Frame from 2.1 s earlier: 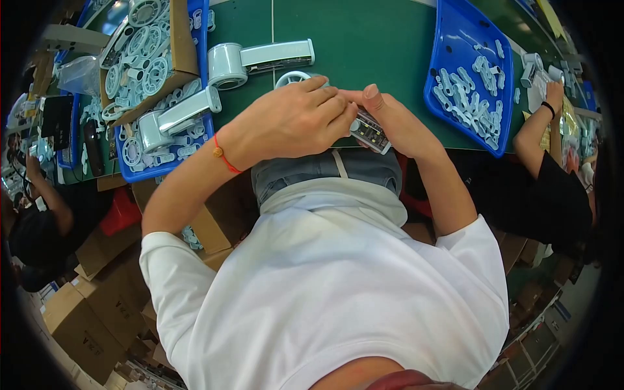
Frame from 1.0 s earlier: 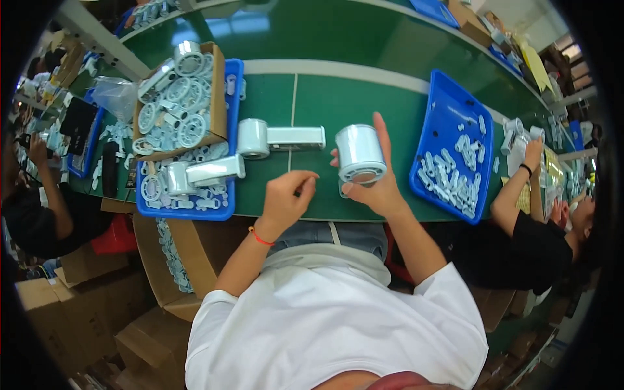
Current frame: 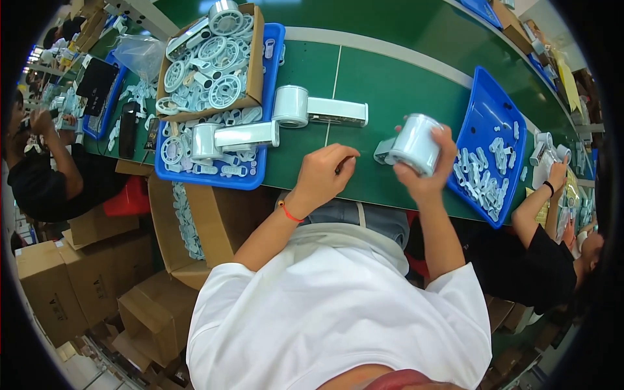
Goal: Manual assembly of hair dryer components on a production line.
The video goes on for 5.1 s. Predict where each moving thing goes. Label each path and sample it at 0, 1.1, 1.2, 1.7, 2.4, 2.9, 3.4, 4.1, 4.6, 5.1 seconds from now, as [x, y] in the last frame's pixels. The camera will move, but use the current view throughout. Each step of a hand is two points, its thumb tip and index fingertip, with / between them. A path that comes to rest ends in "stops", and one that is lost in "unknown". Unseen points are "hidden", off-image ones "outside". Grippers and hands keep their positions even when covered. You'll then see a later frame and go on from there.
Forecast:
pale blue handheld fan: [409, 148] [383, 160] [383, 161] [392, 161] [370, 143] [368, 151] [366, 151] [377, 165] stops
left hand: [350, 158]/[353, 154] [371, 188]/[373, 169] [365, 186]/[369, 172] [379, 195]/[382, 172] [364, 190]/[351, 152] [364, 191]/[365, 156] [375, 190]/[358, 171] [371, 180]/[376, 154] [370, 179]/[375, 155] [382, 174]/[377, 153]
right hand: [390, 166]/[427, 124] [360, 148]/[382, 113] [360, 147]/[381, 117] [393, 133]/[396, 113] [372, 175]/[369, 144] [376, 178]/[373, 146] [378, 177]/[378, 143] [383, 180]/[391, 155] [386, 180]/[391, 157] [388, 179]/[389, 153]

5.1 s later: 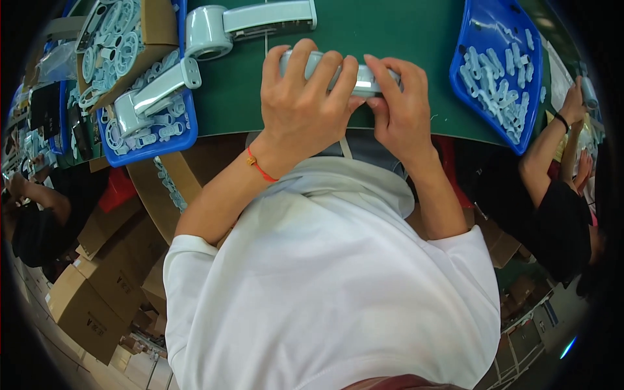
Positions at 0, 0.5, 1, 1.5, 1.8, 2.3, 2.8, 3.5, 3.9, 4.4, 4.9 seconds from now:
pale blue handheld fan: [336, 74] [334, 75] [347, 89] [345, 47] [243, 20] stops
pale blue handheld fan: [244, 23] [244, 23] [244, 23] [203, 18] [183, 45] [342, 89] [337, 61] [332, 77] [346, 64] [355, 69] [359, 71]
small oblong plastic button cover: hidden hidden hidden hidden hidden hidden [422, 65] [407, 82] [380, 97] [373, 99] [365, 101]
left hand: [361, 92]/[348, 64] [356, 92]/[349, 63] [312, 50]/[281, 14] [252, 48]/[242, 18] [230, 103]/[144, 80] [364, 150]/[345, 70] [362, 96]/[345, 57] [358, 114]/[341, 68] [375, 124]/[333, 53] [377, 125]/[329, 56] [368, 121]/[338, 62]
right hand: [374, 98]/[368, 62] [369, 94]/[368, 62] [373, 120]/[382, 83] [369, 81]/[380, 43] [408, 17]/[413, 1] [497, 69]/[499, 56] [436, 63]/[431, 54] [411, 92]/[405, 70] [382, 101]/[384, 70] [371, 103]/[377, 85] [364, 99]/[372, 84]

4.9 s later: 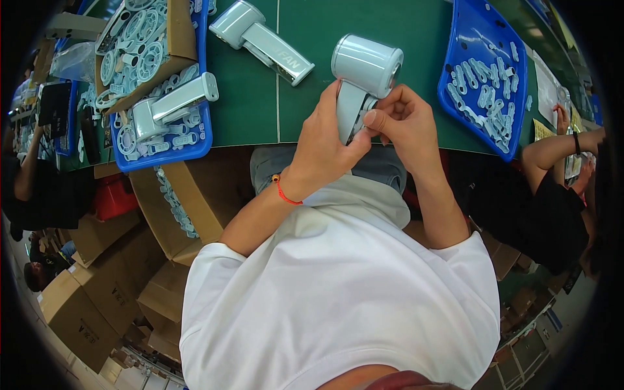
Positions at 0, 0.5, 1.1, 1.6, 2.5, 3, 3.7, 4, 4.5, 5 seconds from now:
pale blue handheld fan: [359, 88] [385, 89] [410, 96] [360, 108] [361, 108] [378, 81] outside outside outside outside
small oblong plastic button cover: [364, 115] hidden hidden hidden hidden [385, 100] outside outside outside hidden
left hand: [367, 133]/[340, 80] [379, 139]/[360, 73] [333, 115]/[341, 111] [363, 129]/[364, 95] [365, 126]/[373, 96] [363, 126]/[358, 94] [319, 122]/[323, 110] [266, 33]/[268, 18] outside unknown
right hand: [364, 113]/[370, 99] [373, 116]/[361, 83] [365, 95]/[372, 82] [384, 131]/[377, 90] [381, 129]/[382, 95] [389, 114]/[371, 97] outside outside [486, 66]/[486, 48] [465, 70]/[464, 58]

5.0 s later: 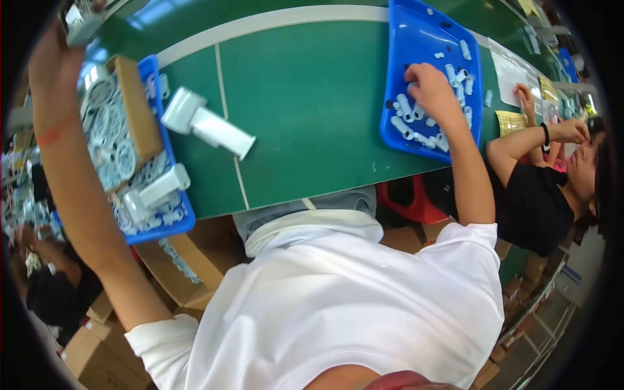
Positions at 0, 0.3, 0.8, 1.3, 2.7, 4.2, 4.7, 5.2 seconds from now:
pale blue handheld fan: [173, 28] [238, 243] [254, 190] [263, 192] [287, 241] [291, 211] [292, 196] [272, 110]
small oblong plastic button cover: hidden [402, 83] [330, 156] [313, 164] hidden hidden [326, 162] [325, 92]
right hand: [413, 89]/[410, 77] [404, 83]/[394, 70] [345, 155]/[334, 146] [312, 169]/[314, 152] [302, 165]/[309, 136] [330, 173]/[320, 150] [327, 173]/[323, 138] [312, 115]/[312, 85]

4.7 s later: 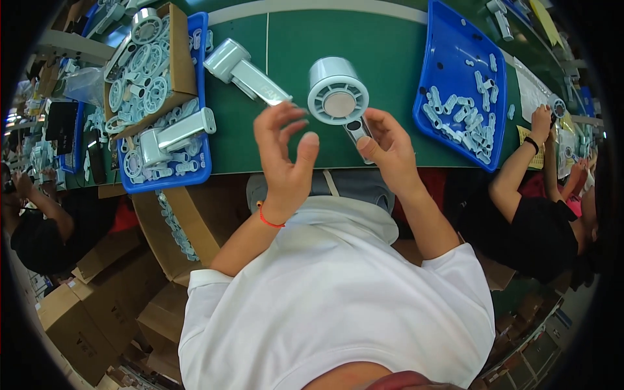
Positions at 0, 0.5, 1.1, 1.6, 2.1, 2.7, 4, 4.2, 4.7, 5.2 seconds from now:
pale blue handheld fan: [245, 73] [245, 73] [251, 75] [329, 73] [364, 127] [397, 117] [304, 109] [312, 108] [361, 93] [353, 84]
pale blue handheld fan: [345, 105] [356, 52] outside outside outside stops
small oblong plastic button cover: [358, 133] [367, 65] hidden hidden hidden hidden hidden hidden hidden hidden
left hand: [314, 135]/[285, 101] [283, 124]/[286, 119] [284, 92]/[223, 78] [328, 115]/[291, 68] [295, 133]/[298, 123] [291, 129]/[296, 124] [295, 135]/[300, 117] [296, 136]/[300, 118] [291, 128]/[295, 116] [295, 129]/[300, 122]
right hand: [360, 139]/[357, 112] [353, 80]/[353, 61] outside [353, 115]/[343, 88] [316, 134]/[324, 116] [320, 117]/[332, 102] [308, 164]/[318, 92] [312, 157]/[319, 93] [323, 120]/[340, 66] [333, 113]/[366, 43]

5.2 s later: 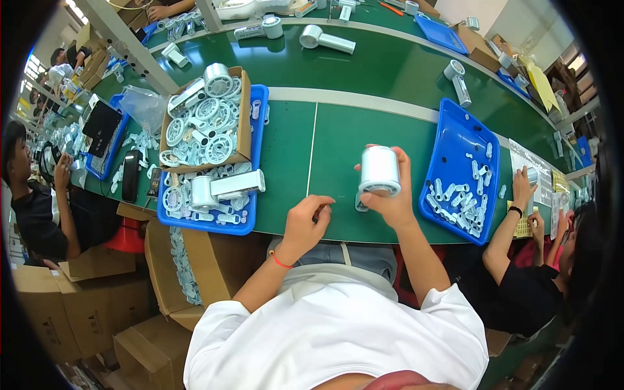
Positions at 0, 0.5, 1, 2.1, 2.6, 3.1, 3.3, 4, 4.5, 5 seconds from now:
pale blue handheld fan: [377, 177] [400, 188] [363, 173] [181, 133] [197, 124] stops
pale blue handheld fan: [325, 40] [325, 40] [325, 40] [325, 40] [388, 48] [349, 146] [340, 165] [333, 176] [343, 176] [350, 173]
left hand: [326, 207]/[330, 202] [323, 207]/[328, 203] [342, 206]/[338, 184] [177, 159]/[171, 131] [296, 192]/[298, 192] [348, 155]/[347, 153] [339, 171]/[339, 167] [349, 195]/[333, 168] [357, 205]/[345, 172] [367, 213]/[343, 171]
right hand: [363, 200]/[391, 145] [359, 212]/[394, 155] [359, 176]/[366, 148] [398, 109]/[394, 103] [390, 73]/[396, 62] [424, 168]/[423, 153] [449, 195]/[446, 181] [379, 206]/[374, 191] [367, 201]/[367, 183] [361, 197]/[364, 185]

